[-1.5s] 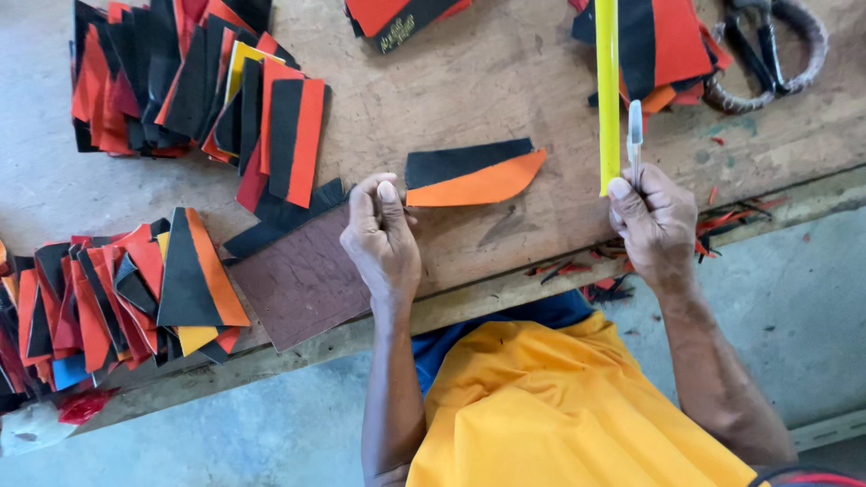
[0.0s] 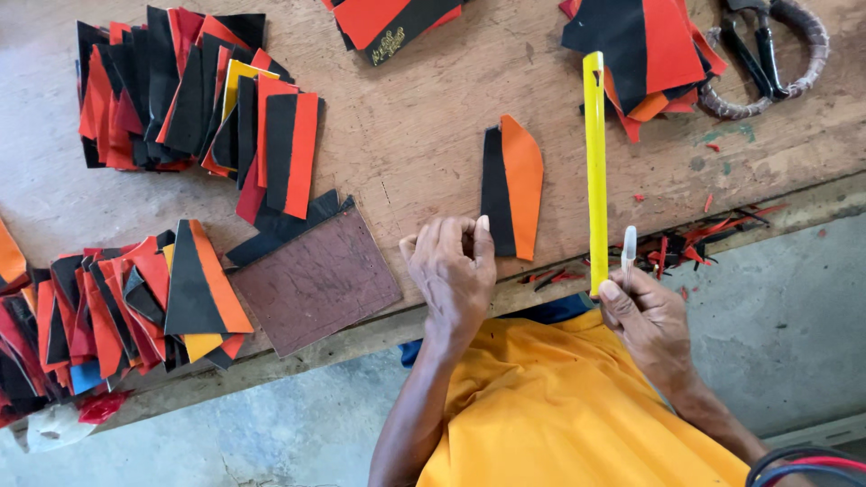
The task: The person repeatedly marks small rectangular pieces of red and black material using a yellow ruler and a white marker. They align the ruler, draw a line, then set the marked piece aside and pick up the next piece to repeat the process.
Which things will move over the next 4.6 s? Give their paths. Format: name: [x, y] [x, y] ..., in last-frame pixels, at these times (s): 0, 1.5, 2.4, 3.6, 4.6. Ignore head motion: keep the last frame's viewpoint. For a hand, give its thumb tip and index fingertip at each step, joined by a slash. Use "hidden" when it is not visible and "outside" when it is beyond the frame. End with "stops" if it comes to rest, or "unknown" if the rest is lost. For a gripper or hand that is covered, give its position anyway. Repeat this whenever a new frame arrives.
yellow ruler: [597, 173] [529, 209] [516, 197] stops
white pen: [628, 260] [589, 274] [572, 272] [578, 267] [580, 268]
black and orange leather piece: [513, 188] [499, 181] stops
left hand: [485, 221]/[476, 235] [501, 255]/[491, 202] [503, 216]/[510, 170] [500, 222]/[511, 171] [498, 222]/[510, 171]
right hand: [608, 289]/[598, 296] [562, 299]/[559, 309] [550, 294]/[549, 304] stops

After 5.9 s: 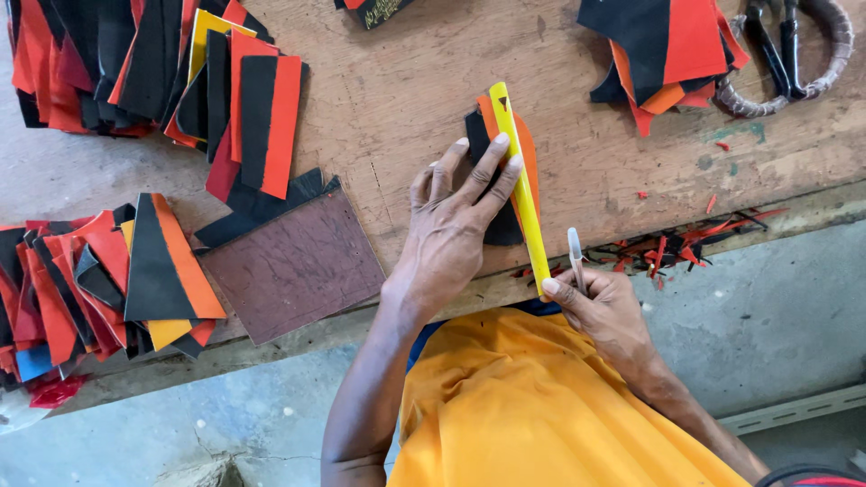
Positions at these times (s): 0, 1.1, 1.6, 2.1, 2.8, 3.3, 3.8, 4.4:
yellow ruler: [521, 191] [524, 181] [522, 184] [521, 182] [524, 178] [524, 175] [698, 76] [685, 74]
white pen: [576, 260] [748, 231] [609, 119] [599, 112] [612, 197] [588, 265] [754, 180] [759, 179]
black and orange leather piece: [502, 170] [503, 158] [500, 155] [500, 154] [501, 147] [499, 145] [482, 164] [518, 149]
left hand: [475, 219]/[518, 159] [530, 210]/[517, 155] [527, 209]/[513, 149] [532, 209]/[516, 147] [528, 206]/[517, 141] [527, 205]/[514, 144] [434, 175]/[414, 136] [531, 199]/[489, 109]
right hand: [550, 285]/[549, 297] [683, 231]/[636, 225] [556, 114]/[559, 110] [544, 107]/[546, 102] [559, 179]/[563, 178] [568, 276]/[565, 277] [693, 191]/[691, 197] [693, 195]/[688, 198]

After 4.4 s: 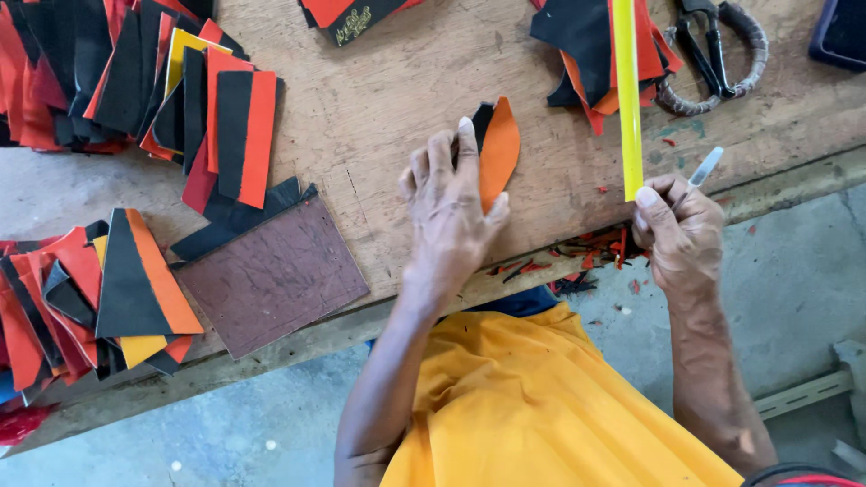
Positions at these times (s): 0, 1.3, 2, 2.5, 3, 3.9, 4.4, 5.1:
yellow ruler: [628, 89] [501, 214] [486, 219] [486, 219] [490, 217] stops
white pen: [698, 176] [580, 285] [535, 306] [537, 304] [540, 301] [552, 296] [640, 291] [559, 178]
black and orange leather piece: [490, 157] [450, 191] [445, 190] [444, 190] [443, 192] [443, 194] [438, 196] [435, 195]
left hand: [504, 203]/[461, 122] [471, 212]/[463, 168] [473, 211]/[474, 164] [472, 213]/[474, 167] [469, 211]/[477, 165] [470, 213]/[478, 165] [492, 214]/[474, 162] [489, 211]/[472, 157]
right hand: [645, 193]/[641, 197] [551, 306]/[550, 312] [509, 318]/[508, 323] [511, 317]/[510, 322] [515, 314]/[513, 319] [528, 314]/[524, 318] [600, 284]/[573, 275] [512, 170]/[513, 161]

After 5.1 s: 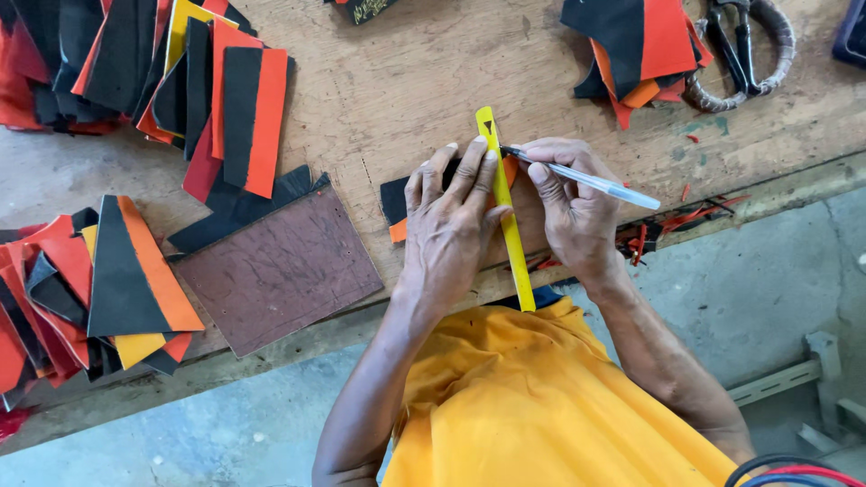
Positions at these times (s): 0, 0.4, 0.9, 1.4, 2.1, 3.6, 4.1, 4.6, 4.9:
yellow ruler: [506, 208] [505, 208] [505, 209] [504, 207] [505, 196] [702, 101] [707, 98] [707, 83] [692, 76]
white pen: [582, 177] [572, 184] [604, 214] [574, 178] [534, 250] [686, 216] [685, 209] [681, 196] [672, 191]
black and orange leather piece: [449, 191] [448, 191] [451, 188] [449, 188] [447, 184] [631, 32] stops
red and black leather piece with gold print: [368, 7] [368, 7] [368, 7] [368, 7] [368, 7] [368, 7] outside outside [482, 93]
left hand: [505, 209]/[490, 152] [500, 209]/[487, 153] [501, 208]/[488, 154] [503, 204]/[489, 150] [505, 205]/[488, 144] [618, 96]/[607, 15] outside outside [451, 35]/[445, 38]
right hand: [533, 167]/[533, 158] [526, 174]/[527, 164] [549, 200]/[550, 193] [527, 160]/[526, 153] [527, 284]/[534, 287] [653, 213]/[638, 224] [659, 209]/[645, 215] [655, 197]/[642, 202] [645, 195]/[634, 199]

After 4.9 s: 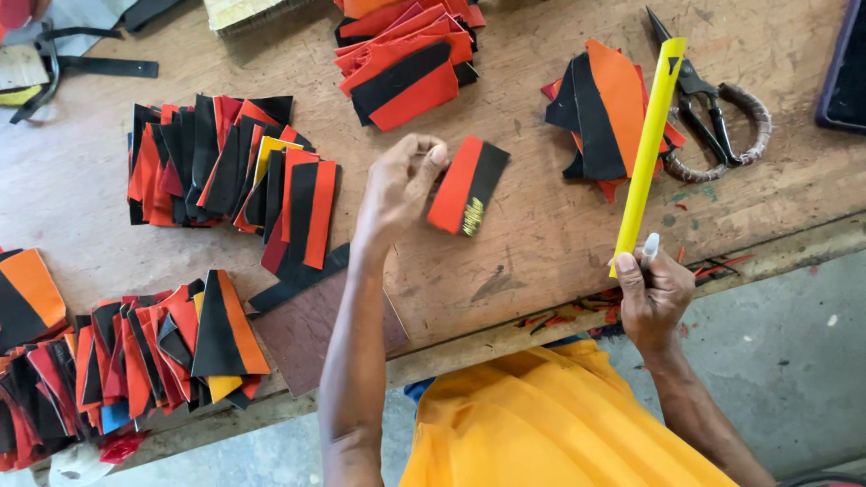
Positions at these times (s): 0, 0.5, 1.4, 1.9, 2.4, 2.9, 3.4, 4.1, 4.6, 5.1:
yellow ruler: [647, 157] [641, 160] [638, 160] [646, 152] [609, 173] [516, 281] [507, 271] stops
white pen: [649, 252] [633, 266] [627, 262] [639, 249] [638, 247] [555, 328] [546, 325] stops
red and black leather piece with gold print: [468, 187] [458, 192] [458, 192] [467, 197] [484, 241] [464, 257] stops
left hand: [440, 151]/[438, 152] [416, 176]/[410, 174] [403, 165]/[401, 158] [448, 176]/[427, 149] [491, 274]/[503, 233] [479, 284]/[475, 239] [501, 281]/[494, 232] stops
right hand: [624, 256]/[619, 260] [606, 265]/[606, 259] [598, 261]/[594, 261] [612, 254]/[608, 261] [611, 267]/[604, 276] [547, 349]/[547, 366] [536, 342]/[536, 359] stops

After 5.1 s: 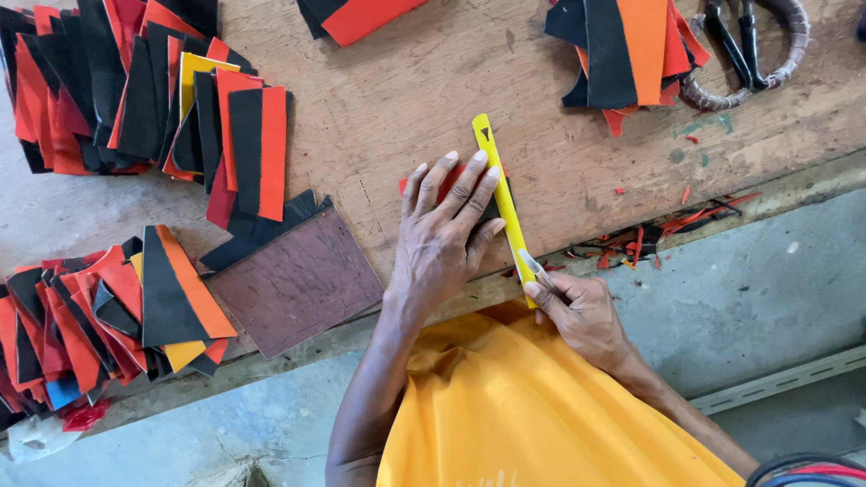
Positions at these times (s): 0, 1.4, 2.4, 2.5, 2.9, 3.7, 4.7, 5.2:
yellow ruler: [507, 210] [502, 210] [503, 211] [504, 211] [501, 213] [502, 212] [505, 214] [573, 121]
white pen: [539, 272] [579, 200] [572, 216] [594, 230] [575, 193] [587, 214] [537, 268] [613, 198]
red and black leather piece with gold print: [455, 195] [450, 193] [451, 192] [451, 193] [450, 193] [449, 193] [452, 195] [452, 230]
left hand: [501, 222]/[494, 169] [504, 213]/[490, 173] [500, 212]/[490, 172] [503, 211]/[490, 170] [503, 213]/[489, 171] [504, 213]/[490, 172] [506, 218]/[491, 171] [462, 220]/[388, 157]
right hand: [528, 287]/[530, 299] [525, 186]/[525, 179] [519, 201]/[521, 197] [528, 209]/[528, 203] [520, 177]/[519, 168] [529, 196]/[531, 190] [537, 289]/[540, 290] [583, 210]/[586, 221]

